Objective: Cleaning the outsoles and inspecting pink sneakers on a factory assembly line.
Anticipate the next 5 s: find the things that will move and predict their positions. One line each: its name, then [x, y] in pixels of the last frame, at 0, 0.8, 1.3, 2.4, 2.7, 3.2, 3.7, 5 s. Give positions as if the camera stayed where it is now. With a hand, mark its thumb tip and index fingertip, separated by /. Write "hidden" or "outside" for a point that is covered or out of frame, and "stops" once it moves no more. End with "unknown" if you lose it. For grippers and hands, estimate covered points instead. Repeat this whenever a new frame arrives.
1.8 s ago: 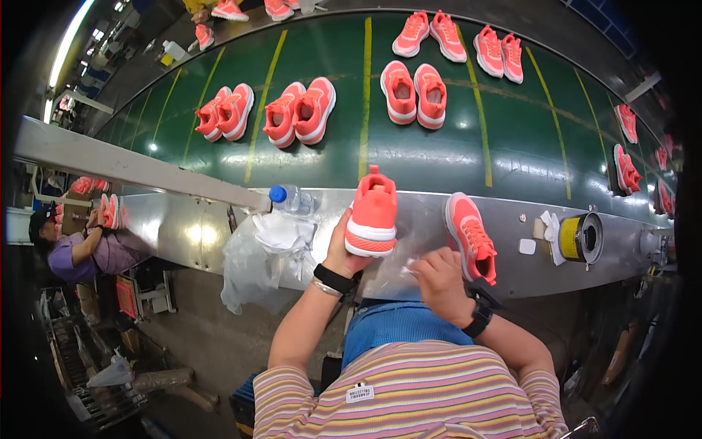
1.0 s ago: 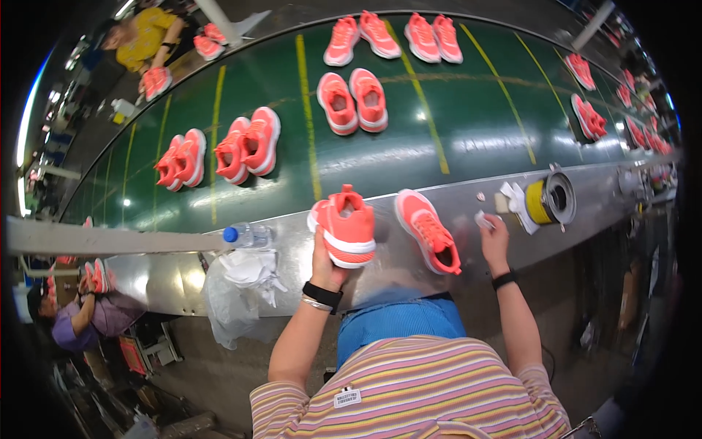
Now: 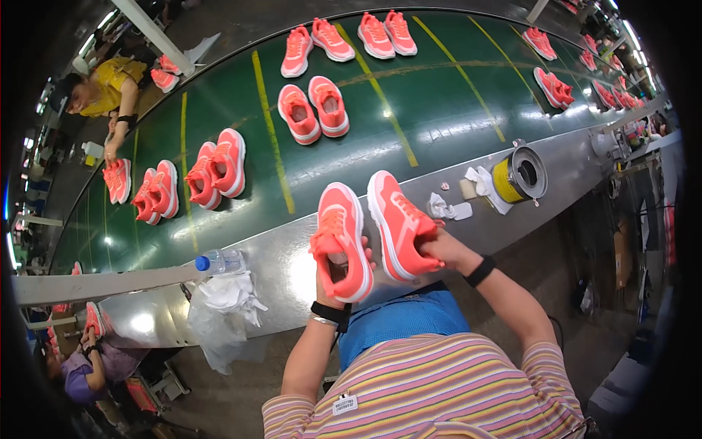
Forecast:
pink sneaker with white sole: [341, 241] [358, 246] [361, 241] [437, 98] [453, 78] [452, 87] stops
pink sneaker with white sole: [401, 225] [401, 238] [402, 234] [465, 86] [477, 75] [481, 95] stops
pink sneaker with white sole: [298, 113] [298, 113] [298, 113] [298, 113] [304, 115] [298, 201] [317, 258] [306, 261]
pink sneaker with white sole: [328, 105] [328, 105] [328, 105] [328, 105] [338, 109] [338, 197] [349, 247] [361, 240]
left hand: [319, 245]/[350, 233] [338, 259]/[348, 248] [330, 242]/[356, 241] [347, 185]/[338, 165] [344, 143]/[334, 121] [339, 245]/[330, 227] [329, 305]/[311, 286] [305, 288]/[306, 278]
right hand: [418, 249]/[405, 237] [409, 262]/[411, 233] [411, 260]/[409, 234] [450, 125]/[453, 117] [462, 104]/[462, 91] [662, 164]/[665, 149] [389, 269]/[397, 235] [374, 261]/[370, 245]

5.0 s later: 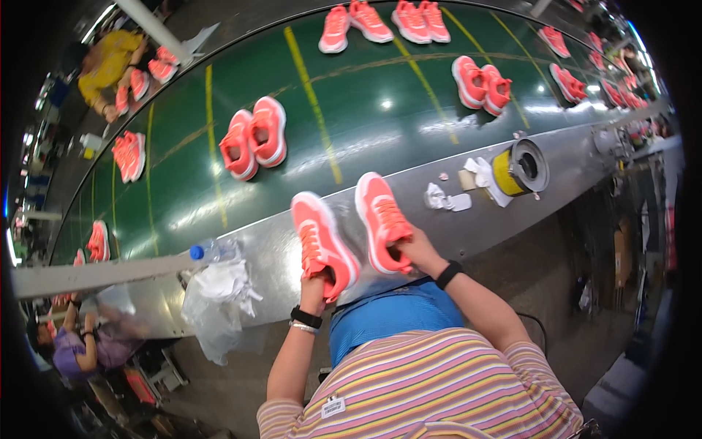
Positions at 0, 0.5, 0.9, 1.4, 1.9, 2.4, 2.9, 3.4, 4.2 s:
pink sneaker with white sole: [322, 244] [310, 249] [326, 283] [322, 302] [321, 302] [319, 303] [293, 265] [287, 270] [286, 272]
small crumpled white cloth: [437, 196] [431, 198] [367, 280] [350, 304] [330, 299] [334, 305] [350, 272] [328, 280] [321, 273]
left hand: [325, 270]/[324, 259] [334, 288]/[323, 279] [338, 308]/[335, 300] [347, 324]/[348, 315] [350, 334]/[354, 330] [351, 334]/[353, 330] [324, 291]/[319, 299] [314, 292]/[314, 312] [315, 293]/[319, 311]
right hand: [393, 242]/[389, 227] [436, 204]/[433, 199] [377, 281]/[374, 277] [350, 305]/[357, 303] [336, 304]/[342, 302] [340, 310]/[348, 308] [352, 270]/[352, 268] [326, 287]/[328, 283] [320, 280]/[320, 275]

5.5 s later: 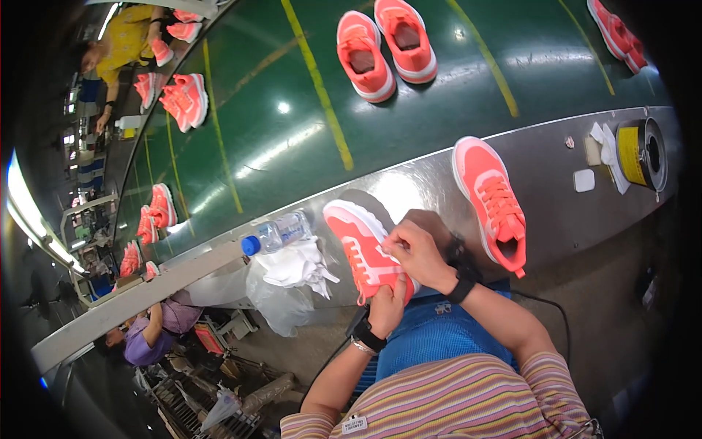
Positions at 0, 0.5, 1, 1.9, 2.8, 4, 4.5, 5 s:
pink sneaker with white sole: [367, 252] [367, 249] [372, 248] [416, 215] [433, 240] [428, 235] [435, 240] [421, 218]
small crumpled white cloth: [385, 250] [385, 251] [446, 300] [509, 270] hidden [496, 168] [409, 181] [539, 170]
left hand: [400, 275]/[401, 295] [400, 274]/[401, 294] [399, 271]/[393, 292] [390, 253]/[413, 245] [439, 279]/[417, 260] [406, 277]/[416, 257] [415, 278]/[425, 257] [402, 265]/[428, 255]
right hand: [389, 251]/[394, 249] [391, 251]/[396, 250] [442, 288]/[442, 288] [531, 252]/[519, 239] [430, 225]/[432, 224] [497, 158]/[491, 148] [423, 170]/[421, 169] [549, 156]/[546, 147]

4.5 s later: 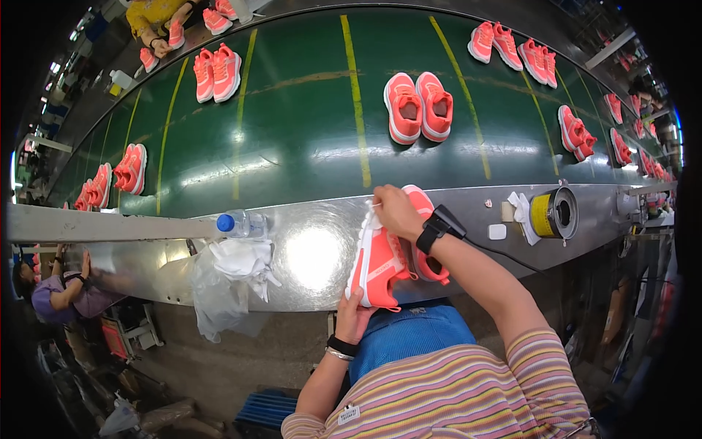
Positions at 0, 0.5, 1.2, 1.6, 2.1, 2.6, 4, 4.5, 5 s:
pink sneaker with white sole: [376, 261] [365, 246] [366, 253] [358, 259] [364, 250] [366, 244] [354, 238] stops
pink sneaker with white sole: [422, 219] [422, 219] [426, 245] [427, 249] [420, 235] [417, 230] [428, 244] [424, 236] [450, 226]
small crumpled white cloth: [372, 205] [465, 219] [474, 228] [474, 228] [474, 228] [474, 228] [419, 192] [440, 255] [466, 232]
left hand: [357, 288]/[364, 276] [343, 281]/[364, 279] [361, 277]/[343, 247] [357, 285]/[328, 254] [366, 280]/[336, 243] [368, 273]/[339, 239] [416, 247]/[392, 213] [416, 240]/[394, 208] [413, 259]/[395, 225]
right hand: [379, 204]/[377, 204] [474, 213]/[473, 206] [427, 268]/[440, 233] [437, 270]/[452, 235] [422, 265]/[446, 222] [415, 261]/[443, 217] [421, 206]/[419, 205] [442, 259]/[441, 258] [471, 246]/[472, 233]

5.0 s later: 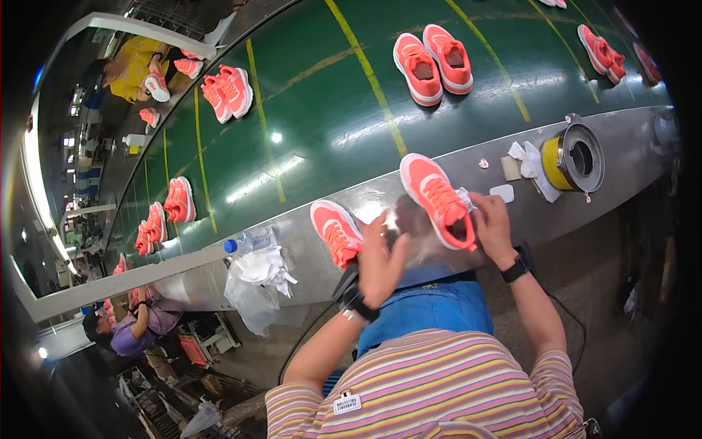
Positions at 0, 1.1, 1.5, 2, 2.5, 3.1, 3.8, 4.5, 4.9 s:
pink sneaker with white sole: [338, 232] [365, 220] [358, 222] [360, 221] [511, 20] [544, 39] stops
pink sneaker with white sole: [438, 200] [411, 206] [405, 209] [414, 216] [543, 42] [567, 52] [578, 57] stops
pink sneaker with white sole: [418, 69] [418, 69] [418, 69] [418, 69] [418, 69] [423, 70] [344, 235] [348, 241] [346, 241]
pink sneaker with white sole: [449, 59] [449, 59] [449, 59] [449, 59] [449, 59] [464, 64] [383, 226] [396, 235] [393, 235]
small crumpled white cloth: [466, 200] [448, 200] stops
left hand: [399, 243]/[374, 212] [358, 215]/[370, 216] [340, 209]/[364, 208] [347, 202]/[367, 191] [440, 124]/[434, 94] [455, 107]/[443, 88] [344, 273]/[333, 256] [343, 261]/[349, 249] [343, 262]/[347, 247]
right hand: [477, 214]/[474, 199] [403, 231]/[376, 211] [390, 229]/[360, 212] [376, 242]/[376, 217] [546, 42]/[538, 34] [563, 73]/[561, 51] [389, 256]/[408, 223] [413, 247]/[408, 232] [411, 246]/[405, 235]

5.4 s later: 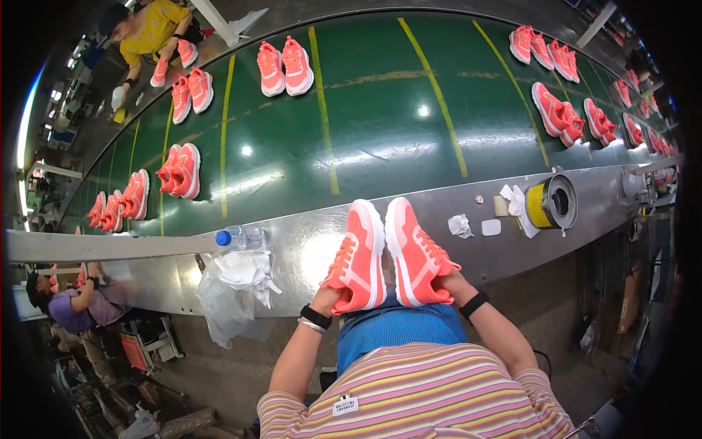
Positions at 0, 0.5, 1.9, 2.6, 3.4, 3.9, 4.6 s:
pink sneaker with white sole: [359, 258] [348, 254] [338, 258] stops
pink sneaker with white sole: [416, 254] [420, 257] [414, 271] [423, 276] stops
small crumpled white cloth: [460, 226] [460, 226] [550, 207] [418, 234] [410, 252] [416, 226] [415, 246]
left hand: [349, 274]/[352, 264] [338, 282]/[337, 261] [401, 278]/[397, 272] [415, 290]/[403, 274] [417, 298]/[403, 274] [416, 304]/[393, 279] [418, 305]/[394, 280]
right hand: [426, 270]/[420, 256] [426, 266]/[419, 257] [557, 210]/[554, 207] [426, 242]/[421, 237] [415, 250]/[416, 249] [416, 233]/[417, 231] [420, 253]/[420, 249]

